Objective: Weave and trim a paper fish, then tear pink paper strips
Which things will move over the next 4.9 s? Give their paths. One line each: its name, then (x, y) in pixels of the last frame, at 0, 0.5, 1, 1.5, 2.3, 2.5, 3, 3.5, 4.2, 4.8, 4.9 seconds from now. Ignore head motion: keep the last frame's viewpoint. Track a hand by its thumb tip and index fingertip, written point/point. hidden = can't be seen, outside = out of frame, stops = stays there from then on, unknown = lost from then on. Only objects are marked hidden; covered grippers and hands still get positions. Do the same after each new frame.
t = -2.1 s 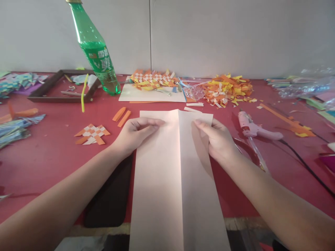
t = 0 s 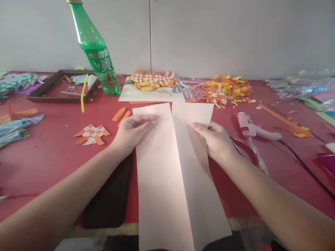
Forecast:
pale pink paper half: (198, 169) (192, 160) (194, 152) (191, 147) (187, 137) (188, 137) (190, 130) (190, 125) (195, 121) stops
pale pink paper half: (160, 171) (163, 164) (162, 154) (161, 151) (158, 139) (158, 138) (157, 132) (158, 132) (163, 125) (159, 121) (159, 120)
left hand: (157, 120)/(156, 117) (156, 119)/(153, 110) (157, 122)/(159, 118) (160, 125)/(157, 116) (155, 121)/(159, 117) (155, 120)/(156, 115) (158, 122)/(153, 107) (155, 121)/(156, 116) (161, 129)/(161, 120) (156, 123)/(156, 119) (159, 127)/(157, 117)
right hand: (192, 123)/(193, 124) (195, 121)/(196, 119) (197, 118)/(195, 119) (195, 120)/(196, 121) (199, 116)/(195, 116) (193, 120)/(193, 120) (199, 117)/(200, 117) (193, 122)/(192, 118) (203, 117)/(200, 115) (198, 121)/(199, 119) (200, 119)/(200, 118)

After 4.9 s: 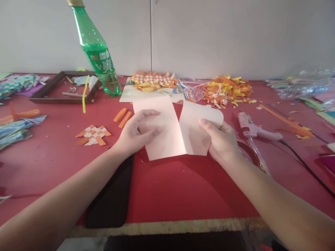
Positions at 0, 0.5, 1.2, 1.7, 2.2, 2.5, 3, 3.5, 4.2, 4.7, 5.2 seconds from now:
pale pink paper half: (197, 122) (194, 119) (205, 117) (192, 130) (184, 148) (182, 149) (190, 156) (183, 161) (177, 157) stops
pale pink paper half: (160, 121) (156, 117) (155, 115) (168, 167) (160, 140) stops
left hand: (160, 128)/(157, 117) (157, 123)/(157, 116) (158, 121)/(152, 113) (163, 143)/(165, 134) (159, 126)/(161, 120) (166, 138)/(161, 123) (172, 169)/(171, 149) (170, 169)/(170, 153) (167, 166)/(167, 150) (170, 169)/(165, 156) (172, 177)/(166, 176)
right hand: (200, 120)/(201, 119) (202, 119)/(200, 116) (219, 116)/(211, 109) (215, 124)/(207, 132) (189, 145)/(197, 156) (188, 131)/(189, 135) (192, 137)/(191, 130) (192, 147)/(181, 134) (184, 177)/(173, 158) (185, 176)/(174, 160) (185, 176)/(172, 155)

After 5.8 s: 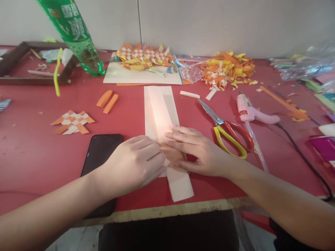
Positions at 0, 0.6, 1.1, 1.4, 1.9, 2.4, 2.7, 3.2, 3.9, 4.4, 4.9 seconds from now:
left hand: (167, 162)/(159, 163) (165, 161)/(159, 161) (164, 169)/(158, 169) (171, 177)/(165, 164) (169, 177)/(172, 150) (170, 177)/(171, 153) (171, 178)/(170, 156) (171, 178)/(172, 153) (169, 165)/(171, 151) (169, 164)/(170, 138) (170, 165)/(169, 140)
right hand: (175, 163)/(162, 141) (173, 164)/(162, 141) (171, 165)/(162, 142) (172, 165)/(164, 143) (182, 153)/(177, 148) (190, 194)/(188, 171) (183, 163)/(175, 145) (180, 149)/(168, 134) (172, 133)/(163, 120) (173, 134)/(165, 123) (195, 168)/(187, 166)

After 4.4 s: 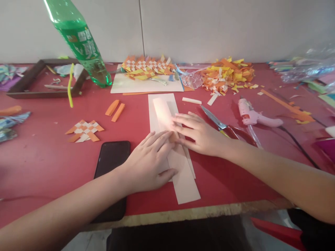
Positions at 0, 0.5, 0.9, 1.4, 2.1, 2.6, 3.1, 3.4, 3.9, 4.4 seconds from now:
pale pink paper half: (174, 147) (173, 145) (174, 145) (174, 147) (174, 146) (172, 147) (173, 148) (179, 150) (181, 152) (188, 160)
left hand: (174, 169)/(175, 144) (175, 170)/(174, 145) (174, 169)/(173, 145) (174, 170)/(174, 145) (175, 169)/(174, 145) (132, 160)/(129, 134) (130, 158)/(135, 139) (157, 133)/(150, 122) (161, 114)/(154, 100) (170, 111)/(163, 109)
right hand: (178, 139)/(169, 129) (200, 173)/(192, 170) (208, 184)/(190, 175) (183, 129)/(170, 123) (172, 124)/(166, 104) (174, 125)/(164, 104) (175, 125)/(166, 107) (178, 124)/(168, 116) (178, 126)/(169, 114) (175, 120)/(177, 121)

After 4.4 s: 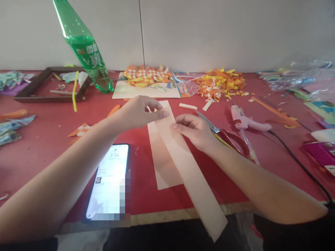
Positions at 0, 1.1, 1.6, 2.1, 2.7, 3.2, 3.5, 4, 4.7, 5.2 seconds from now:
pale pink paper half: (184, 162) (194, 179) (185, 155) (176, 125) (153, 99) (141, 91) (170, 125) (178, 140) (177, 164) (179, 179)
left hand: (167, 115)/(161, 114) (172, 129)/(170, 132) (165, 107)/(163, 110) unknown
right hand: (172, 124)/(174, 125) (176, 126)/(178, 127) (178, 124)/(180, 125) (182, 120)/(188, 123) (180, 128)/(184, 129) (185, 117)/(186, 123) (176, 121)/(181, 127) (179, 121)/(187, 128) (179, 158)/(193, 161) (179, 133)/(180, 136)

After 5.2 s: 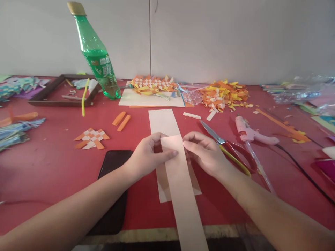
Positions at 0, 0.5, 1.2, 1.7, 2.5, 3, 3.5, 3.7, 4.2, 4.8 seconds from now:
pale pink paper half: (182, 192) (186, 193) (191, 188) (190, 170) (173, 160) (177, 166) (187, 169) (193, 175) (203, 181) (197, 194)
left hand: (179, 151)/(174, 143) (179, 146)/(174, 149) (169, 133)/(166, 138) (175, 143)/(174, 144) (171, 138)/(171, 141) (175, 146)/(179, 140) (161, 129)/(164, 126) (183, 155)/(181, 144) (171, 138)/(170, 137) (180, 154)/(176, 157)
right hand: (183, 142)/(184, 146) (179, 144)/(181, 148) (178, 148)/(182, 152) (181, 147)/(184, 151) (195, 141)/(190, 144) (179, 146)/(174, 148) (186, 148)/(179, 139) (184, 142)/(177, 141) (183, 139)/(181, 137) (181, 150)/(185, 152)

